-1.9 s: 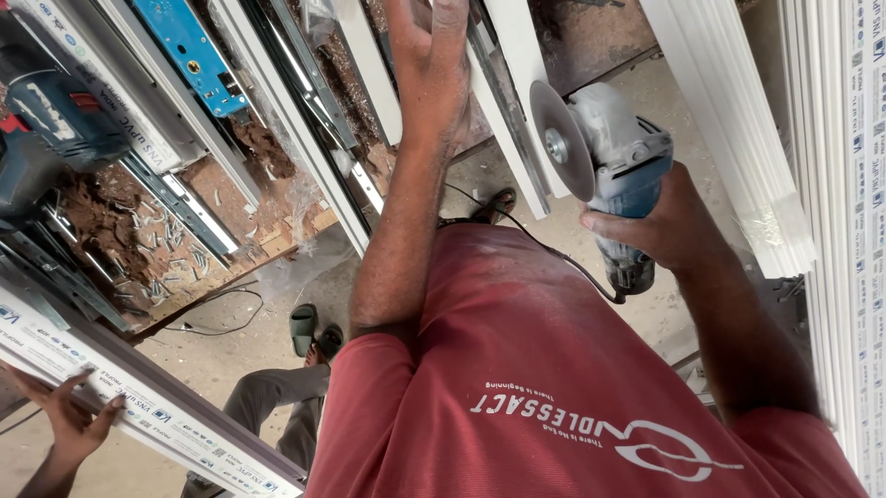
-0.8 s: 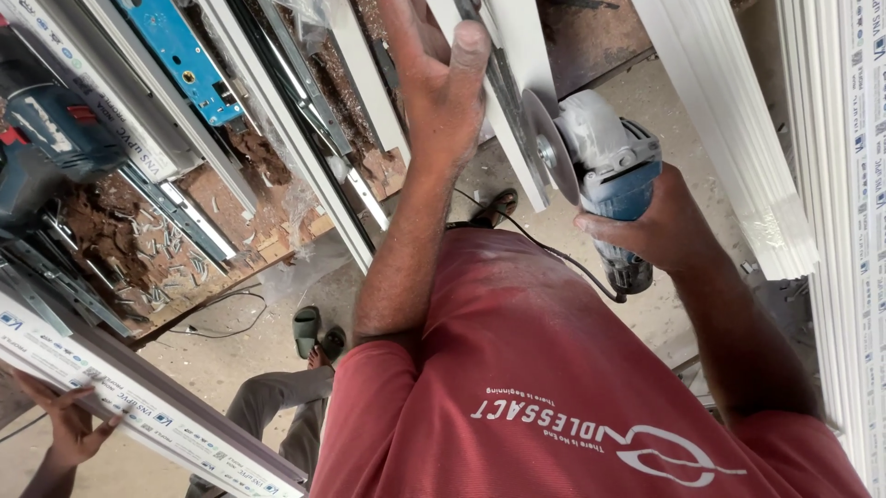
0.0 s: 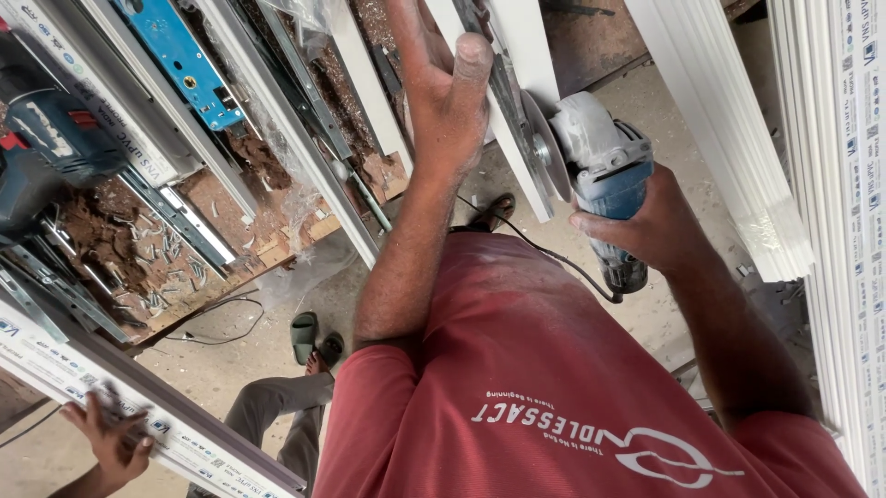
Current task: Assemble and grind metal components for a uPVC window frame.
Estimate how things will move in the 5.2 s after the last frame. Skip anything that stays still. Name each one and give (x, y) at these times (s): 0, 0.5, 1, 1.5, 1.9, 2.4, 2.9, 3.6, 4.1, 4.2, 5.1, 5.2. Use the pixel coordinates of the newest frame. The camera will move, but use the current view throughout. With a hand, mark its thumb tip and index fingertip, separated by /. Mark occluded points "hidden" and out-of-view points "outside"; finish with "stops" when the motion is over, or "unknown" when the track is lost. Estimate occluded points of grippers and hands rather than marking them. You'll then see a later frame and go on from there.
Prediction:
angle grinder: (606, 183) (606, 184) (605, 186) (606, 184) (607, 185) (608, 186) (609, 188) (615, 195) (611, 191) (611, 191) (663, 208) (679, 206)
white slotted uPVC profile: (512, 94) (512, 97) (516, 99) (513, 100) (512, 96) (508, 94) (509, 96) (510, 95) (498, 80) (493, 75) (468, 80) (473, 88)
left hand: (480, 64)/outside (473, 61)/outside (483, 60)/outside (471, 57)/outside (467, 56)/outside (467, 58)/outside (468, 65)/outside (471, 78)/outside (475, 101)/outside (474, 104)/(400, 0) (433, 80)/outside (388, 52)/outside
right hand: (576, 222)/(585, 193) (576, 225)/(584, 195) (574, 224)/(586, 196) (573, 223)/(585, 196) (575, 225)/(588, 197) (578, 227)/(588, 197) (580, 229)/(588, 194) (584, 233)/(593, 199) (582, 229)/(593, 198) (581, 230)/(594, 196) (624, 250)/(639, 163) (636, 247)/(654, 155)

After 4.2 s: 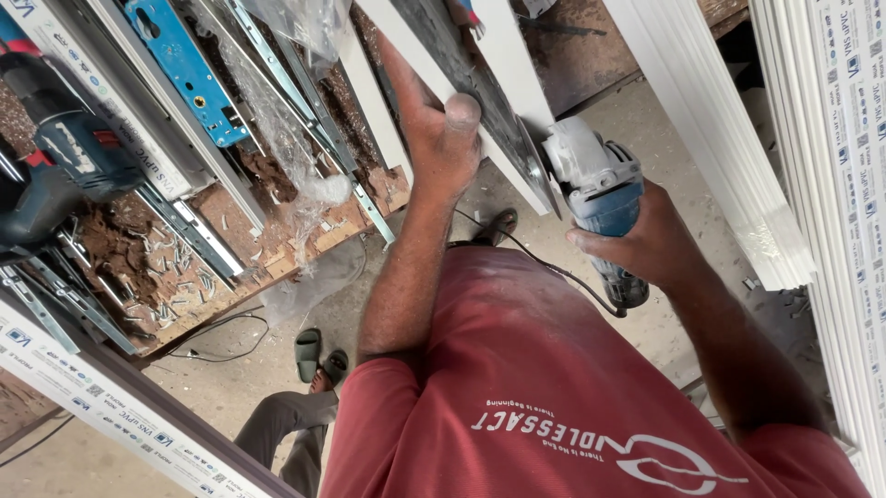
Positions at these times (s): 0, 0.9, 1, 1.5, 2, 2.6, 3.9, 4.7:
angle grinder: (601, 201) (651, 215) (665, 212) (668, 223) (621, 238) (583, 227) (643, 211) (614, 211)
white slotted uPVC profile: (482, 94) (459, 100) (464, 107) (439, 154) (448, 148) (453, 142) (469, 112) (443, 89)
left hand: (464, 122)/(392, 29) (424, 100)/(374, 20) (382, 76)/(378, 11) (341, 48)/(400, 15) (339, 56)/(404, 36) (367, 81)/(403, 63) (368, 28)/outside (366, 56)/(380, 12)
right hand: (574, 239)/(586, 207) (616, 257)/(625, 173) (626, 253)/(639, 165) (636, 264)/(634, 184) (598, 287)/(580, 206) (569, 267)/(569, 242) (613, 251)/(611, 181) (587, 252)/(575, 193)

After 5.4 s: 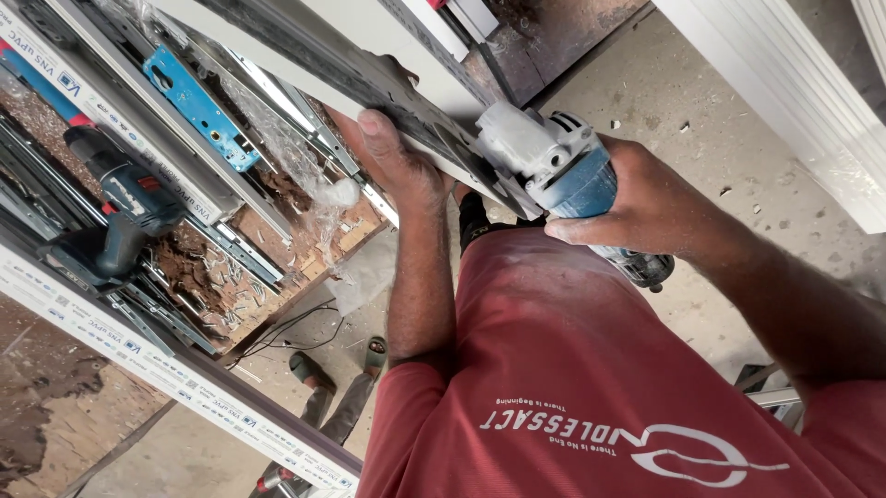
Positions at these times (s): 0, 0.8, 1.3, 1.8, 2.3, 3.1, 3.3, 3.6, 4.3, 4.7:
angle grinder: (570, 187) (575, 193) (572, 197) (568, 177) (572, 176) (569, 173) (589, 190) (622, 195) (673, 181) (684, 157)
white slotted uPVC profile: (374, 83) (304, 64) (301, 65) (336, 71) (452, 83) (494, 77) (482, 81) (480, 90) (431, 173) (481, 142)
left hand: (370, 123)/(334, 75) (364, 135)/(368, 98) (364, 140)/(366, 106) (396, 134)/(336, 79) (380, 111)/(308, 57) (367, 90)/(317, 52) (345, 88)/(305, 47) (307, 100)/(297, 43) (254, 115)/(302, 95) (333, 54)/(360, 51)
right hand: (556, 236)/(557, 189) (567, 242)/(563, 183) (565, 245)/(559, 190) (552, 229)/(556, 185) (557, 226)/(555, 189) (551, 221)/(552, 189) (565, 237)/(554, 183) (590, 247)/(575, 152) (646, 227)/(642, 175) (655, 209)/(651, 154)

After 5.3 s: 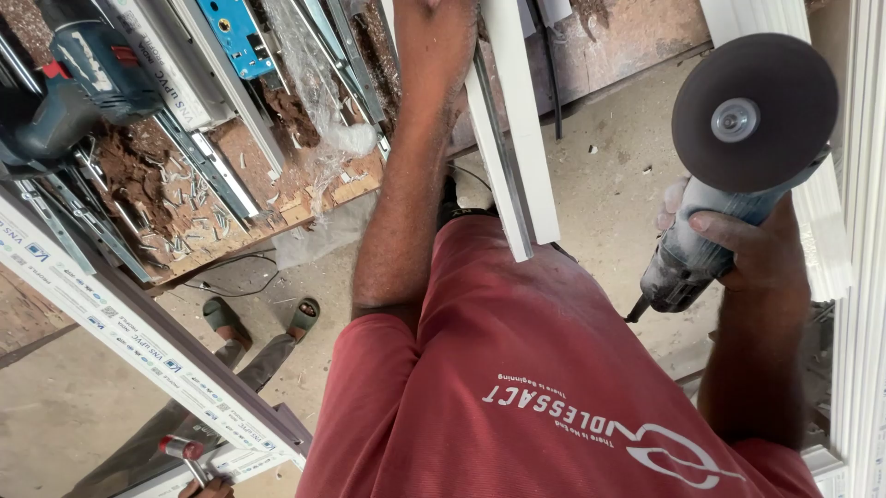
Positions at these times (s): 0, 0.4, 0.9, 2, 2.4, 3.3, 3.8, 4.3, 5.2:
angle grinder: (731, 187) (792, 154) outside (609, 310) (365, 227) (272, 129) (266, 338) stops
white slotted uPVC profile: (505, 125) (405, 85) (364, 43) (364, 43) (346, 12) (243, 163) (225, 194) (279, 226) (318, 167)
blue mortise lock case: (237, 36) (237, 36) (237, 36) (237, 36) (237, 36) (237, 36) (237, 36) (237, 95) (287, 216)
left hand: outside outside (708, 185)/(737, 142) (519, 178)/(461, 146) (371, 88)/(302, 72) (251, 269)/(203, 255) (232, 309)/(206, 275) (166, 387)/(141, 301) (220, 272)/(98, 251)
right hand: (691, 223)/(703, 172) (740, 177)/(750, 140) (852, 20)/(812, 1) (479, 118)/(483, 70) (420, 94)/(451, 24) (398, 58)/outside (281, 104)/(265, 71) (207, 83)/(210, 62) (277, 257)/(232, 171)

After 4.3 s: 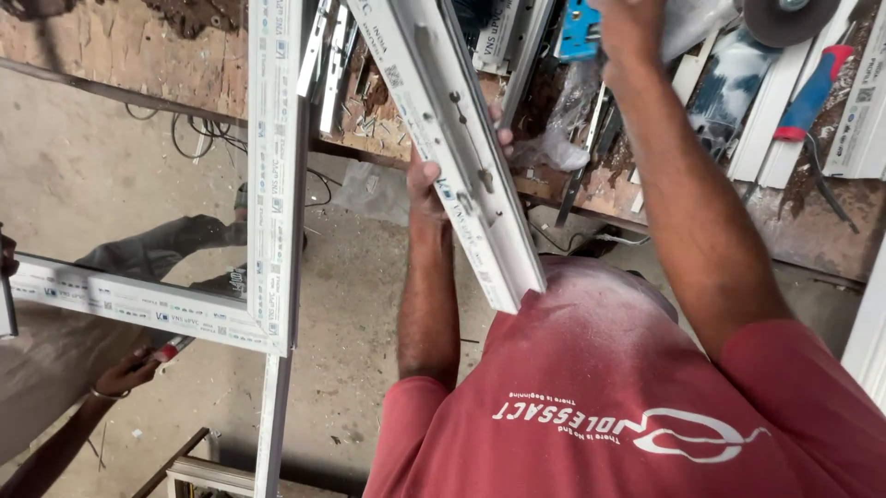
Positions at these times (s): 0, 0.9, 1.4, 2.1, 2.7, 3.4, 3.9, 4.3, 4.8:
white slotted uPVC profile: (450, 145) (514, 130) (530, 126) (527, 172) (486, 163) (466, 159) (513, 119) (515, 117) (553, 121)
blue mortise lock case: (581, 28) (674, 116) (564, 79) (539, 126) (458, 112) (445, 121) (546, 76) (637, 167) (687, 106)
left hand: (439, 165)/(462, 91) (539, 121)/(474, 29) (598, 134)/(522, 31) (540, 119)/(534, 46) (467, 139)/(558, 56) (478, 147)/(584, 55) (574, 128)/(558, 49) (578, 119)/(533, 49) (616, 140)/(528, 51)
right hand: (589, 1)/outside (699, 133)/(704, 54) (593, 158)/(640, 87) (584, 185)/(604, 99) (603, 252)/(619, 192) (582, 292)/(619, 219) (591, 171)/(653, 93) (714, 180)/(706, 157) (725, 144)/(778, 114)

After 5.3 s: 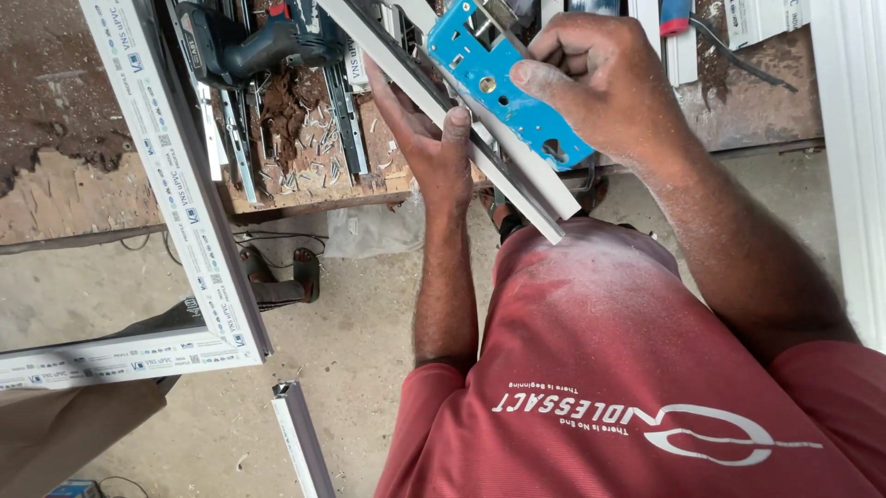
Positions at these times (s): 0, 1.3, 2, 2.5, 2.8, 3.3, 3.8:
white slotted uPVC profile: (457, 118) (403, 85) (412, 99) (401, 98) (408, 103) (474, 149) (496, 155)
blue mortise lock case: (509, 86) (406, 91) (423, 135) (416, 135) (416, 136) (457, 108) (480, 104)
left hand: (466, 115)/(369, 64) (431, 139)/(405, 87) (405, 135)/(427, 99) (422, 131)/(406, 106) (409, 125)/(394, 106) (496, 120)/(401, 83) (528, 135)/(439, 84)
right hand: (518, 76)/(529, 77) (458, 151)/(451, 106) (486, 226)/(499, 115) (488, 226)/(508, 119) (492, 229)/(511, 124) (503, 180)/(504, 110) (513, 188)/(516, 134)

